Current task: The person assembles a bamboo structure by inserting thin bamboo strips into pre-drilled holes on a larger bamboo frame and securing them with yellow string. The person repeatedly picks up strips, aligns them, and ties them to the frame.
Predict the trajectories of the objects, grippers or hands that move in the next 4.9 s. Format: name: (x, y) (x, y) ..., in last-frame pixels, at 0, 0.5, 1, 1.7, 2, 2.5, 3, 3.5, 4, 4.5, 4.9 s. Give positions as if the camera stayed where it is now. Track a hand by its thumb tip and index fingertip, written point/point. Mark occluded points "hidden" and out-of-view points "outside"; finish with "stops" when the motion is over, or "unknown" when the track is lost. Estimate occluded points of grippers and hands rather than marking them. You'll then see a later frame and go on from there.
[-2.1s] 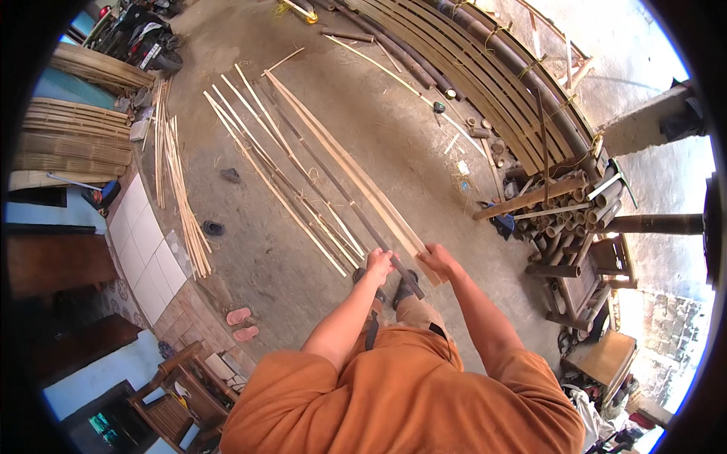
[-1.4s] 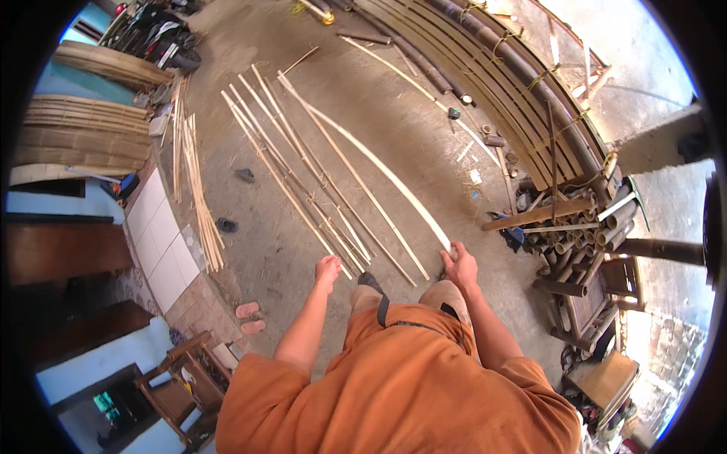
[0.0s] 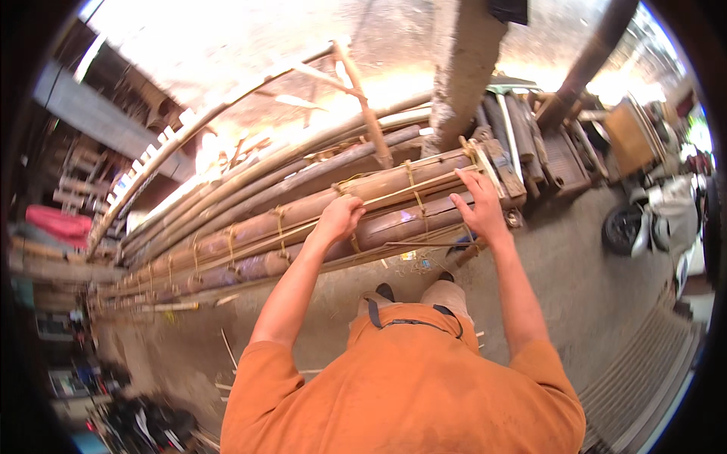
pale bamboo strip: (298, 230) (339, 195) (331, 189) (484, 153) stops
yellow string: (416, 195) (412, 201) (375, 183) (411, 191) (412, 204) (441, 151) (473, 168) (419, 188) stops
yellow string: hidden hidden hidden hidden hidden hidden hidden (348, 219) (307, 202) (347, 212) (353, 212)
yellow string: hidden hidden hidden hidden hidden hidden hidden hidden (223, 220) (223, 220) (217, 236)
left hand: (363, 211)/(361, 206) (374, 204)/(370, 204) (416, 194)/(414, 190) (411, 140)/(409, 146) (437, 156)/(426, 158) (467, 177)/(465, 174) (461, 117)/(464, 123) (329, 190)/(322, 181) (347, 205)/(350, 204) (341, 146)/(348, 152) (286, 209)/(284, 202)
right hand: (456, 196)/(460, 171) (416, 245)/(410, 245) (361, 171)/(364, 192) (400, 247)/(411, 255) (472, 234)/(469, 230) (446, 143)/(448, 146) (474, 229)/(481, 239) (348, 268)/(341, 271) (320, 172)/(331, 177) (333, 267)/(344, 275) (309, 263)/(301, 263)

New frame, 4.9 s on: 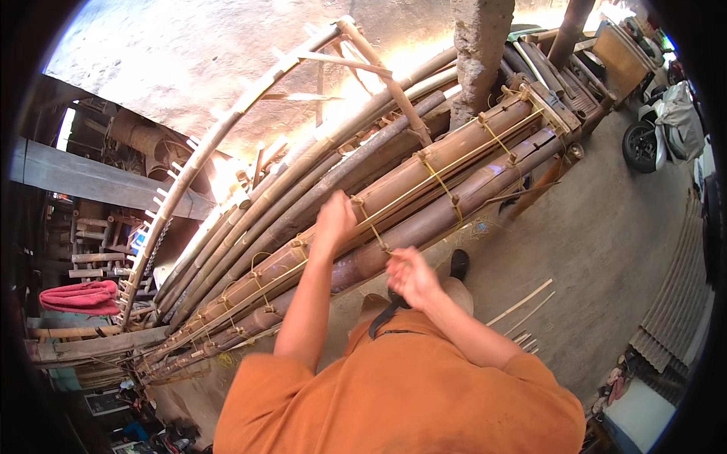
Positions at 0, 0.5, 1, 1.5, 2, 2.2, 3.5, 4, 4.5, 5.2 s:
short bamboo strip piece: hidden hidden hidden hidden hidden hidden (178, 354) (151, 344) (159, 357) (170, 374)
yellow string: (373, 227) (257, 224) (336, 247) hidden hidden hidden hidden hidden hidden hidden
left hand: (357, 201)/(350, 195) (364, 220)/(367, 218) (342, 172)/(344, 172) (244, 262)/(243, 255) (199, 325)/(199, 322) (185, 354)/(185, 355) (175, 347)/(184, 343) (160, 335)/(164, 340) (159, 315)/(171, 319) (174, 370)/(179, 366)
right hand: (406, 252)/(394, 255) (321, 184)/(331, 206) (373, 288)/(388, 287) (316, 340)/(320, 337) (262, 342)/(265, 338) (215, 352)/(213, 345) (194, 347)/(199, 342) (203, 344)/(205, 341) (209, 346)/(211, 342) (194, 350)/(202, 344)

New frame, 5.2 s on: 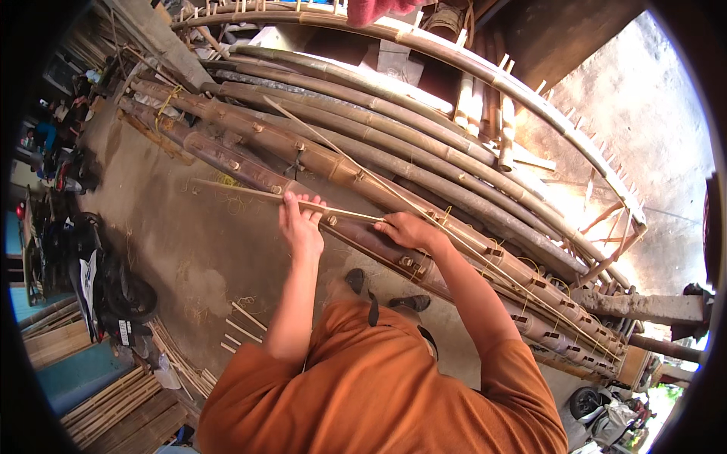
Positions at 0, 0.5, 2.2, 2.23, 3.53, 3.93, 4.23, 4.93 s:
short bamboo strip piece: (284, 199) (302, 191) (579, 400) stops
yellow string: hidden hidden (558, 317) (558, 317) (497, 276) (468, 256) stops
yellow string: hidden hidden (578, 331) (578, 331) (578, 331) (575, 336) (594, 339) (609, 310)
left hand: (287, 194)/(298, 197) (264, 176)/(270, 176) (536, 309)/(547, 295) (537, 309)/(547, 295) (574, 266)/(567, 265) (574, 309)/(572, 300) (562, 326)/(565, 318) (571, 321)/(565, 318)
right hand: (379, 224)/(387, 226) (373, 227)/(382, 227) (502, 341)/(496, 338) (506, 341)/(501, 338) (539, 348)/(529, 353) (545, 353)/(543, 346) (595, 347)/(593, 348) (601, 320)/(590, 328)

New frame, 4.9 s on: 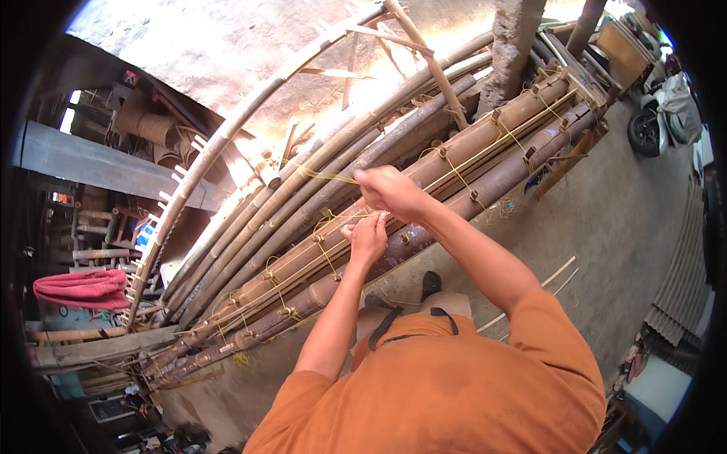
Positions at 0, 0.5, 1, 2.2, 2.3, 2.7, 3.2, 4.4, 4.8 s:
yellow string: (341, 178) (393, 215) (437, 184) stops
yellow string: (279, 295) (279, 295) (279, 295) (301, 264) (277, 270) (295, 281) (246, 313) stops
yellow string: hidden hidden (225, 327) (225, 327) (225, 327) (233, 326) (241, 324) (217, 335) (200, 342)
left hand: (385, 216)/(385, 217) (360, 171)/(360, 172) (208, 321)/(199, 318) (284, 281)/(291, 277) (281, 281)/(287, 279) (260, 233)/(265, 229) (257, 313)/(253, 304) (223, 311)/(225, 311) (233, 326)/(232, 323)
right hand: (359, 194)/(371, 213) (396, 282)/(406, 284) (366, 331)/(368, 316) (251, 259)/(268, 264) (241, 287)/(255, 298) (286, 335)/(298, 335) (257, 326)/(253, 330) (242, 360)/(241, 355) (184, 340)/(193, 341)

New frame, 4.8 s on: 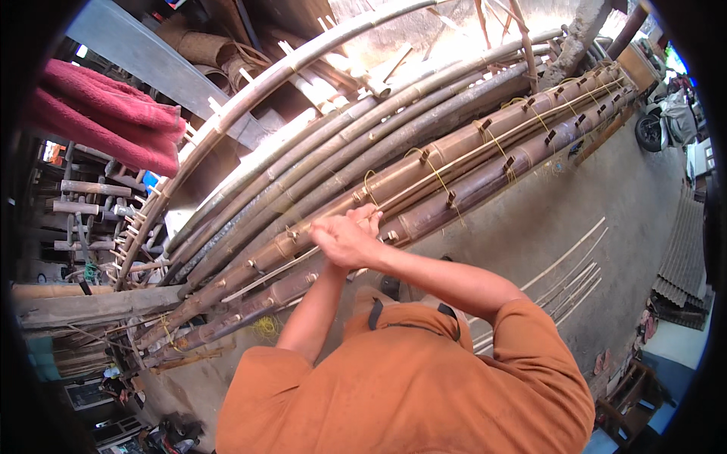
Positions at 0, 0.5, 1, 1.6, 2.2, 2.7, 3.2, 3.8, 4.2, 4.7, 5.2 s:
pale bamboo strip: (454, 163) (454, 163) (454, 163) (450, 168) (446, 171) (458, 162) (421, 182) (436, 175) (441, 171) stops
yellow string: (358, 221) (385, 223) (376, 212) (380, 213) (380, 213) (380, 213) hidden hidden hidden hidden hidden
left hand: (380, 217)/(373, 215) (372, 207)/(373, 209) (349, 156)/(348, 155) (368, 224)/(369, 220) (374, 223)/(371, 221) (336, 241)/(331, 234) (297, 268)/(295, 268) (345, 273)/(342, 267) (282, 249)/(278, 247) (294, 222)/(296, 219) (273, 238)/(275, 238)
right hand: (320, 220)/(324, 231) (382, 276)/(392, 278) (380, 276)/(389, 281) (394, 208)/(392, 198) (393, 213)/(397, 207) (415, 226)/(419, 215) (362, 222)/(370, 222) (357, 223)/(361, 222) stops

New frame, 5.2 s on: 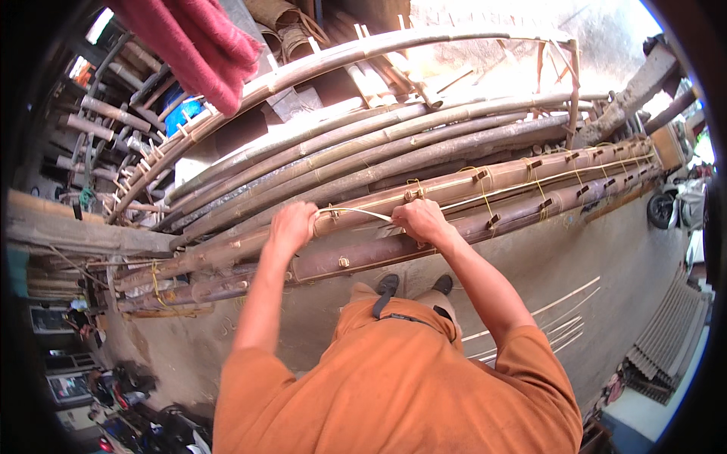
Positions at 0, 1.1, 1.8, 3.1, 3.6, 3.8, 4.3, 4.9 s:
pale bamboo strip: (488, 194) (512, 185) hidden hidden hidden hidden hidden hidden
long flat bamboo strip: (548, 308) (548, 308) (548, 308) (647, 288) (632, 164) (597, 157) (558, 160) (604, 156)
left hand: (314, 211)/(315, 212) (264, 237)/(261, 230) (517, 328)/(527, 323) (577, 314)/(576, 303) (591, 216)/(579, 218) (523, 205)/(500, 221) (452, 170)/(433, 170) (643, 158)/(641, 149)
right hand: (399, 220)/(400, 222) (395, 221)/(397, 218) (509, 322)/(507, 322) (623, 306)/(622, 307) (652, 176)/(650, 173) (587, 177)/(585, 173) (584, 231)/(578, 231) (643, 229)/(640, 229)

